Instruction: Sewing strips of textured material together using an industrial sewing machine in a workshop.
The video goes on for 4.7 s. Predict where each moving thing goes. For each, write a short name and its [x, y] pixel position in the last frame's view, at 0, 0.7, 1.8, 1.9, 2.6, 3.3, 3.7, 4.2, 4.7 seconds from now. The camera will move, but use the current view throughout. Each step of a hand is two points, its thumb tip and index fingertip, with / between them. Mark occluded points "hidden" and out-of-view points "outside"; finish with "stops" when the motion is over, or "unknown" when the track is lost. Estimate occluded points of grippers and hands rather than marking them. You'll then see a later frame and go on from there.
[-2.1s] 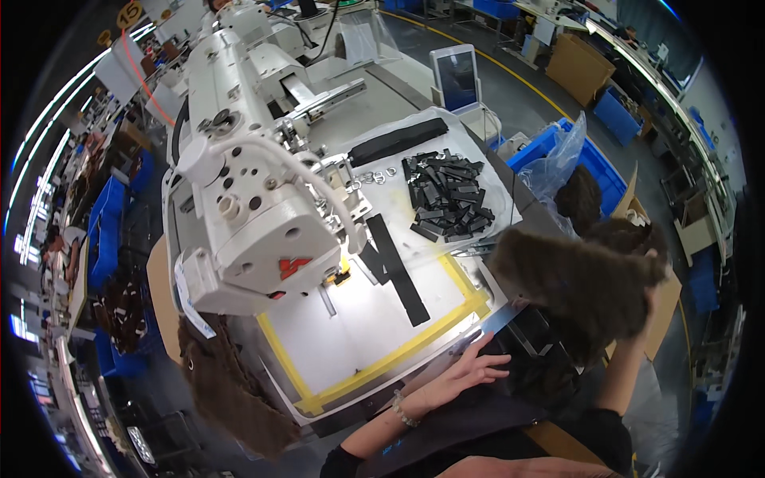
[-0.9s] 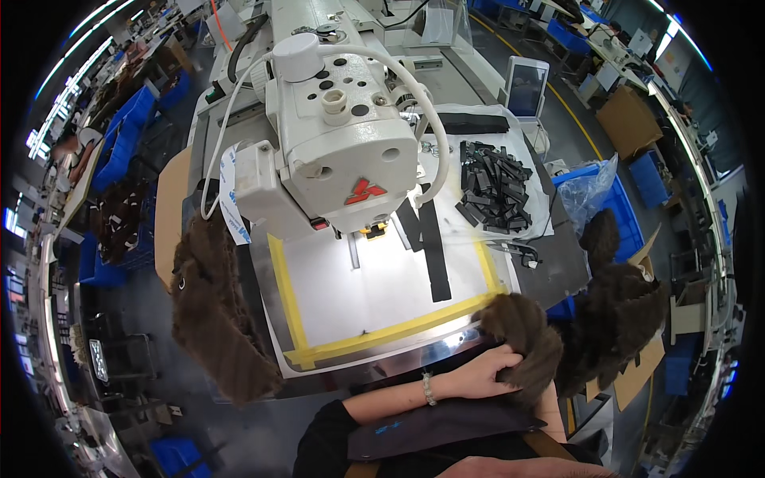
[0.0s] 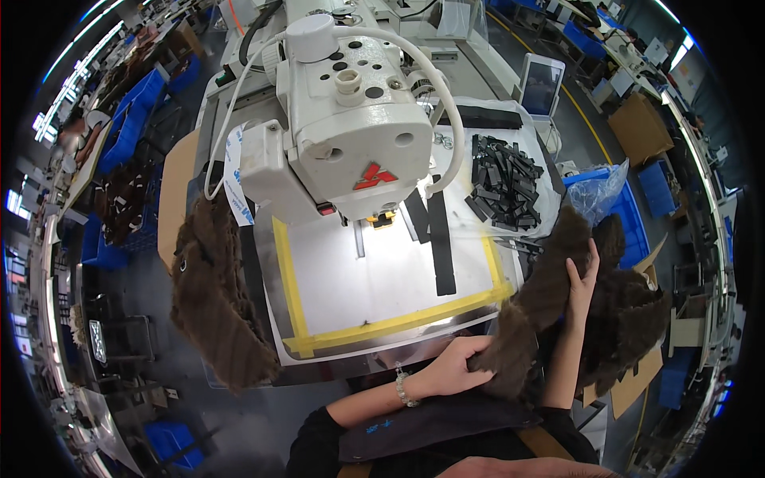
long brown faux fur strip: [516, 338] [451, 337] [404, 331] [403, 332] [409, 331] [411, 333] [410, 325] [411, 330] [410, 332]
left hand: [489, 380]/[504, 355] [441, 360]/[438, 319] [373, 293]/[375, 289] [371, 296]/[372, 292] [376, 297]/[377, 291] [382, 293]/[378, 293] [370, 279]/[368, 273] [381, 288]/[376, 287] [387, 283]/[385, 275]
right hand: [569, 259]/[591, 237] [502, 296]/[517, 261] [422, 277]/[397, 259] [423, 279]/[399, 262] [415, 284]/[410, 274] [411, 291]/[408, 282] [412, 288]/[408, 279] [416, 280]/[409, 271] [410, 288]/[402, 276]

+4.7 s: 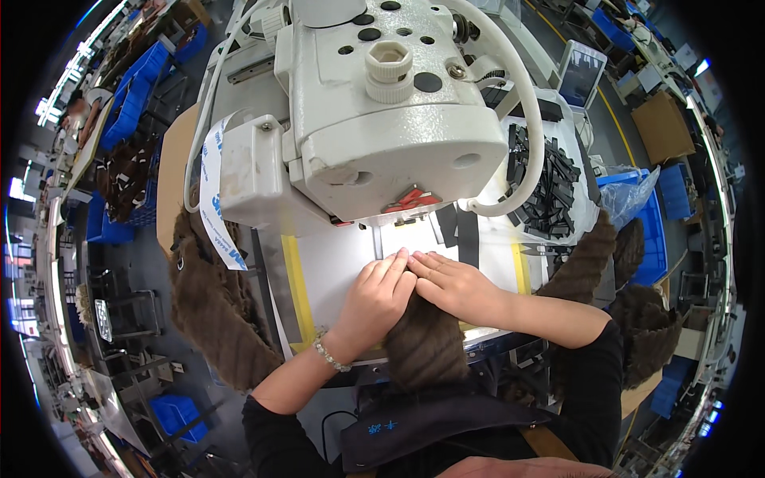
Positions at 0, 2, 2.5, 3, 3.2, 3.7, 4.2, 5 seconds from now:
long brown faux fur strip: [427, 341] [433, 338] [437, 339] [431, 339] [432, 340] [433, 335] [434, 324] [430, 319]
left hand: [405, 286]/[404, 277] [397, 294]/[407, 279] [403, 296]/[410, 281] [401, 292]/[410, 269] [401, 295]/[405, 276] [401, 274]/[406, 259] [397, 261]/[400, 246] [387, 254]/[394, 241]
right hand: [429, 292]/[422, 280] [433, 293]/[431, 285] [427, 288]/[424, 277] [429, 291]/[427, 283] [430, 291]/[429, 283] [431, 274]/[431, 268] [429, 262]/[428, 253] [431, 251]/[432, 245]

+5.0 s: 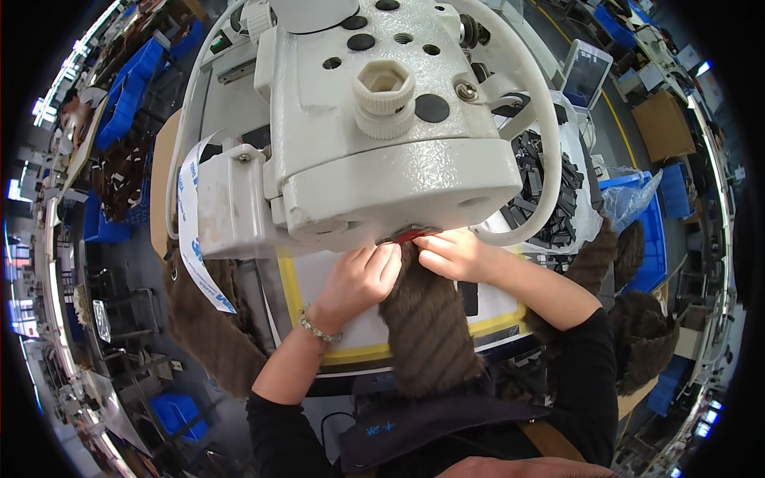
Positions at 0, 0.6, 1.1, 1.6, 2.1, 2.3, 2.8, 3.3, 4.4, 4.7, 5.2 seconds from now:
left hand: [384, 262]/[392, 248] [380, 260]/[391, 244] [382, 256]/[385, 256] [379, 260]/[387, 249] [379, 254]/[384, 239] [377, 258]/[381, 245] [378, 259]/[383, 246] [374, 259]/[380, 250] [373, 261]/[380, 248] [380, 268]/[387, 247] [422, 261]/[434, 245]
right hand: [430, 259]/[431, 253] [433, 256]/[430, 250] [433, 257]/[434, 251] [430, 256]/[431, 252] [432, 249]/[416, 231] [424, 244]/[423, 234] [427, 254]/[424, 250] [427, 258]/[431, 256] [434, 253]/[427, 245] [439, 256]/[432, 243] [443, 304]/[426, 286]

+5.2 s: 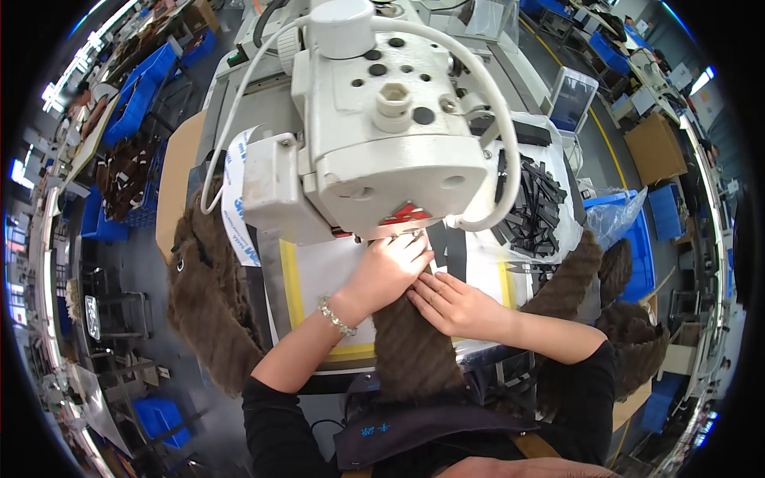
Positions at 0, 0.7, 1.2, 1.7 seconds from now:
left hand: [414, 268]/[426, 253] [404, 277]/[417, 260] [404, 310]/[410, 292] [418, 335]/[426, 324]
right hand: [434, 308]/[418, 290] [434, 317]/[419, 296] [436, 298]/[426, 274] [407, 277]/[384, 264]

